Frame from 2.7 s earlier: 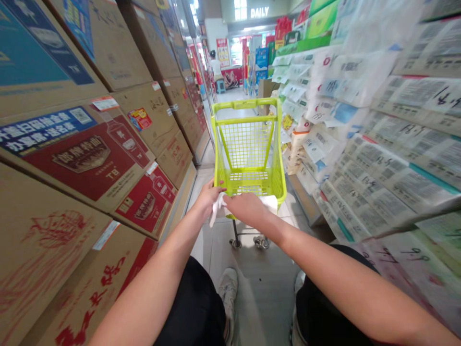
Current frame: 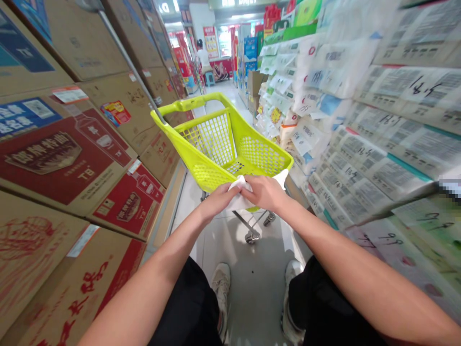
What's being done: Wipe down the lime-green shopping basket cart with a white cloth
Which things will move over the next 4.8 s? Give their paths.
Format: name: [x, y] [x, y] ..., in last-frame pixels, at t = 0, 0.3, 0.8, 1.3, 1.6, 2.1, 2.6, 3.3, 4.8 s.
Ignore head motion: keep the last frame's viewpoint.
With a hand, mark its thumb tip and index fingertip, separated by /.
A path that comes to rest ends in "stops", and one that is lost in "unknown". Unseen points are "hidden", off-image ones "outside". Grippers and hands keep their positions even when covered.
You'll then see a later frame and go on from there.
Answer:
lime-green shopping cart: [223, 154] [215, 153] [201, 161] [195, 164] [197, 165] [207, 164] [214, 164] stops
white cloth: [252, 189] [233, 182] [234, 183] [221, 179] [233, 179] [226, 180] [260, 173] [261, 175] [263, 178]
left hand: [241, 184]/[239, 188] [219, 172]/[215, 164] [187, 171]/[183, 160] [194, 177]/[195, 168] [179, 171]/[182, 164] [198, 172]/[196, 175] [204, 167]/[204, 171] [213, 167]/[212, 170] [216, 168]/[214, 163]
right hand: [240, 188]/[247, 187] [232, 183]/[233, 168] [228, 183]/[234, 176] [216, 182]/[217, 172] [229, 170]/[237, 172] [220, 173]/[223, 171] [254, 159]/[257, 166] [249, 171]/[261, 171] [251, 159]/[257, 168]

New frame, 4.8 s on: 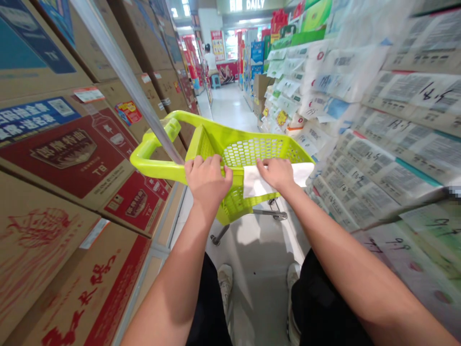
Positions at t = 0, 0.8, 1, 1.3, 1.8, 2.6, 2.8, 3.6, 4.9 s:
lime-green shopping cart: [227, 163] [225, 163] [226, 162] [226, 161] [227, 162] [225, 162] [225, 165] [229, 163] [236, 160]
white cloth: [270, 179] [259, 180] [273, 177] [250, 178] [280, 176] [278, 174] [283, 174] [247, 176] [264, 172]
left hand: [226, 167]/[224, 162] [225, 166]/[223, 168] [228, 166]/[226, 166] [232, 164]/[224, 155] [229, 166]/[228, 164] [206, 165]/[203, 146] [191, 162]/[173, 135] [209, 161]/[206, 155] [227, 165]/[227, 157]
right hand: [259, 160]/[264, 168] [258, 165]/[267, 171] [275, 160]/[280, 167] [245, 170]/[250, 171] [285, 155]/[289, 165] [288, 156]/[290, 161] [258, 165]/[260, 167] [229, 169]/[234, 165] [254, 164]/[253, 161]

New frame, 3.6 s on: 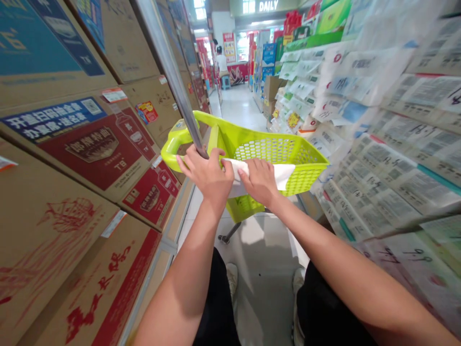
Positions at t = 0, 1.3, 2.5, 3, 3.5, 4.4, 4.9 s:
lime-green shopping cart: [243, 163] [251, 160] [255, 161] [253, 157] [247, 158] [242, 157] [235, 155]
white cloth: [259, 177] [277, 174] [279, 174] [295, 169] [291, 170] [272, 164] [279, 177]
left hand: [225, 161]/[222, 155] [242, 165]/[242, 158] [241, 163]/[241, 157] [241, 164]/[243, 157] [234, 162]/[236, 157] [248, 172]/[249, 165] [219, 157]/[220, 149]
right hand: [243, 169]/[246, 165] [267, 165]/[266, 162] [270, 163]/[269, 158] [285, 157]/[283, 158] [283, 159]/[281, 161] [268, 159]/[262, 150] [290, 139]/[287, 152]

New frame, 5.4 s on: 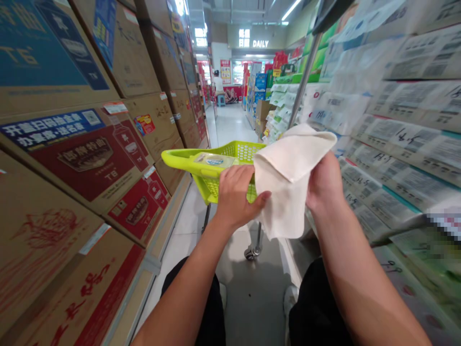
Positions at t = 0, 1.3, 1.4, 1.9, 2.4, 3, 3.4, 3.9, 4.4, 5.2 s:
lime-green shopping cart: [222, 168] [248, 177] [250, 177] [252, 173] [249, 177] [253, 178] [253, 178] [255, 177] [254, 175] [251, 170]
white cloth: hidden [276, 182] [275, 181] [275, 183] [282, 181] [275, 184] [267, 185] [260, 180] [278, 179] [263, 189]
left hand: [269, 187]/[261, 176] [217, 174]/[214, 189] [218, 172]/[216, 188] [232, 175]/[233, 188] [233, 177]/[234, 189] [229, 176]/[231, 188] [232, 177]/[233, 188] [230, 174]/[231, 187] [236, 175]/[237, 185] [244, 177]/[245, 170]

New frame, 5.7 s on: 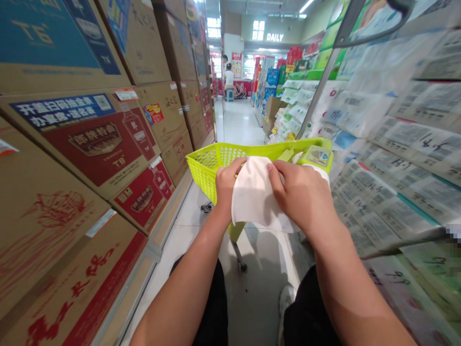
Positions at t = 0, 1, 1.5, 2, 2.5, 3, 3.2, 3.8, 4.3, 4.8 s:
lime-green shopping cart: [249, 178] [249, 178] [254, 174] [255, 176] stops
white cloth: [270, 192] [291, 194] [286, 184] [286, 189] [280, 186] [280, 190] [271, 191] [268, 191] [281, 189] [283, 188]
left hand: [248, 168]/[252, 164] [253, 180]/[249, 180] [241, 165]/[242, 172] [234, 171]/[237, 178] [239, 192]/[233, 187] [239, 197]/[240, 190] [238, 196]/[240, 193] [234, 196]/[238, 192] [231, 198]/[229, 190] [229, 196]/[229, 191]
right hand: [272, 167]/[272, 179] [281, 167]/[287, 177] [277, 164]/[285, 170] [268, 179]/[275, 176] [260, 185]/[270, 181] [279, 171]/[285, 175] [265, 181]/[267, 183] [263, 184]/[264, 181] [268, 178]/[269, 175] [273, 174]/[276, 175]

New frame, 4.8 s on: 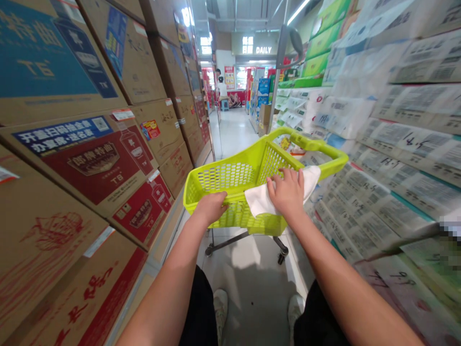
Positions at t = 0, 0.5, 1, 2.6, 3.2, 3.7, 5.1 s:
white cloth: [277, 194] [274, 195] [260, 199] [266, 197] [261, 196] [262, 196] [271, 194]
left hand: [226, 205]/[225, 200] [227, 205]/[229, 200] [230, 206]/[234, 201] [235, 207]/[238, 202] [240, 201]/[235, 190] [243, 203]/[240, 191] [235, 198]/[228, 198]
right hand: [267, 181]/[270, 181] [262, 184]/[268, 183] [246, 200]/[251, 192] [251, 196]/[254, 189] [247, 199]/[251, 193] [242, 203]/[247, 193] [262, 185]/[266, 187]

